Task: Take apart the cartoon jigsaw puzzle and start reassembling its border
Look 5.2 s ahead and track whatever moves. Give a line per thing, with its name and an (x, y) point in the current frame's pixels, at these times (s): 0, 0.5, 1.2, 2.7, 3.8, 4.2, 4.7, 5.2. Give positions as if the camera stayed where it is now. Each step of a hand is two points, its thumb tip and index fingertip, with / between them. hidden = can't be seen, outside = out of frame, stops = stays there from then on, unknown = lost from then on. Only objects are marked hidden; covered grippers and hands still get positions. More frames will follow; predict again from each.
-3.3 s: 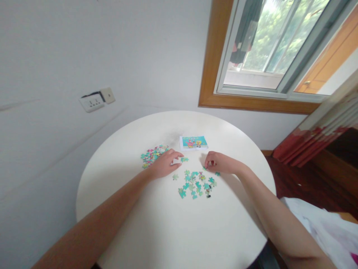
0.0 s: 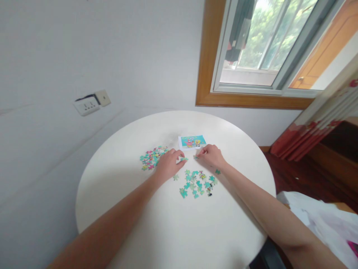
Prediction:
teal puzzle edge piece: (195, 156) (203, 166) stops
left hand: (184, 161)/(183, 158) (183, 161)/(183, 157) (182, 160)/(183, 157) (185, 182)/(188, 179) (177, 175)/(183, 174) (179, 178)/(182, 176) (181, 182)/(184, 176) (182, 182)/(183, 177)
right hand: (198, 155)/(200, 158) (205, 163)/(203, 165) (192, 175)/(187, 171) (201, 180)/(198, 182) (193, 180)/(187, 175) (191, 180)/(184, 179) (191, 180)/(187, 176) (192, 177)/(186, 178)

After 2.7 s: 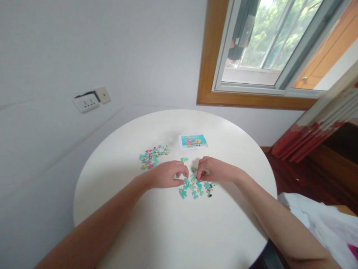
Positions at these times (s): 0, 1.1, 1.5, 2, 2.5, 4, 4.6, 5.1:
teal-green puzzle edge piece: (200, 192) (200, 192) (200, 192) (200, 192) (200, 192) (200, 192) (200, 190) (194, 177)
left hand: (185, 182)/(187, 179) (177, 175)/(182, 173) (179, 178)/(182, 176) (180, 181)/(184, 176) (182, 182)/(183, 177) (180, 191)/(187, 184) (181, 190)/(187, 183) (192, 179)/(186, 183)
right hand: (200, 180)/(198, 182) (193, 180)/(187, 174) (190, 180)/(184, 178) (190, 180)/(186, 176) (191, 177)/(186, 178) (210, 191)/(200, 190) (206, 195)/(200, 193) (197, 180)/(193, 172)

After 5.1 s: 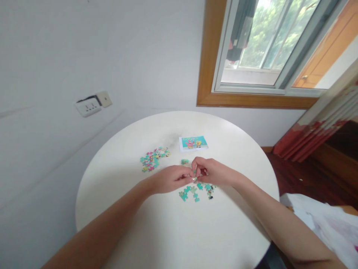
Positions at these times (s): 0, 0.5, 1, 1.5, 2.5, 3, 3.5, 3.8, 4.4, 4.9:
teal-green puzzle edge piece: (195, 179) (190, 164) (192, 159) (191, 158) (189, 161) (189, 161) (189, 160) (189, 160) (189, 160) (193, 162)
left hand: (192, 180)/(187, 185) (188, 160)/(183, 169) (191, 165)/(190, 172) (183, 162)/(186, 159) (185, 163)/(186, 159) (181, 165)/(185, 159) (181, 165)/(186, 159) (184, 162)/(187, 160) stops
right hand: (198, 182)/(194, 174) (192, 169)/(195, 170) (194, 154)/(194, 160) (194, 154)/(195, 158) (195, 154)/(194, 154) (198, 163)/(192, 157) (193, 163)/(191, 157) (191, 162)/(190, 159) (191, 162)/(190, 159) (194, 165)/(193, 162)

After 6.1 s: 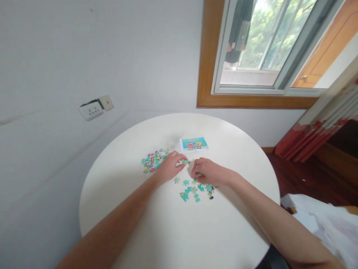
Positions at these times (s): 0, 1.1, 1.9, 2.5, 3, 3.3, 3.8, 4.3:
green puzzle edge piece: (194, 180) (193, 178) (196, 162) (196, 162) (192, 161) stops
right hand: (199, 180)/(193, 180) (196, 179)/(193, 178) (197, 162)/(199, 162) (199, 164)/(196, 161) (194, 163)/(192, 159) (194, 163)/(193, 160) (192, 163)/(193, 160) (197, 162)/(193, 160)

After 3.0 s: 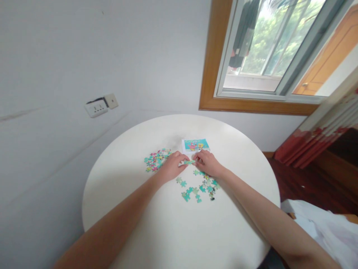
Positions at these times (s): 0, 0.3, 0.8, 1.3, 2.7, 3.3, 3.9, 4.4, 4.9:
right hand: (195, 164)/(194, 160) (195, 164)/(194, 161) (194, 164)/(194, 161) (199, 163)/(195, 161) (211, 159)/(202, 156) (209, 162)/(202, 161) (195, 176)/(196, 172) (196, 175)/(196, 170) (198, 172)/(197, 168)

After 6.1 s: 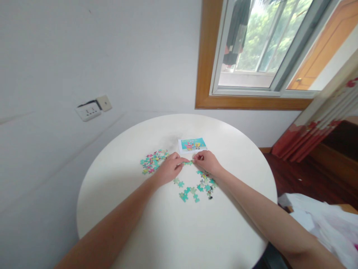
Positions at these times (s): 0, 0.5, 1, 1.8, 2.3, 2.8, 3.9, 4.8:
teal-green puzzle edge piece: (206, 170) (206, 170) (206, 170) (206, 170) (206, 170) (206, 170) (206, 161) (212, 169)
right hand: (193, 160)/(194, 161) (203, 161)/(195, 157) (202, 163)/(193, 161) (216, 162)/(212, 163) (217, 166)/(211, 167) (209, 171)/(205, 168) (209, 162)/(205, 162) (218, 169)/(212, 169)

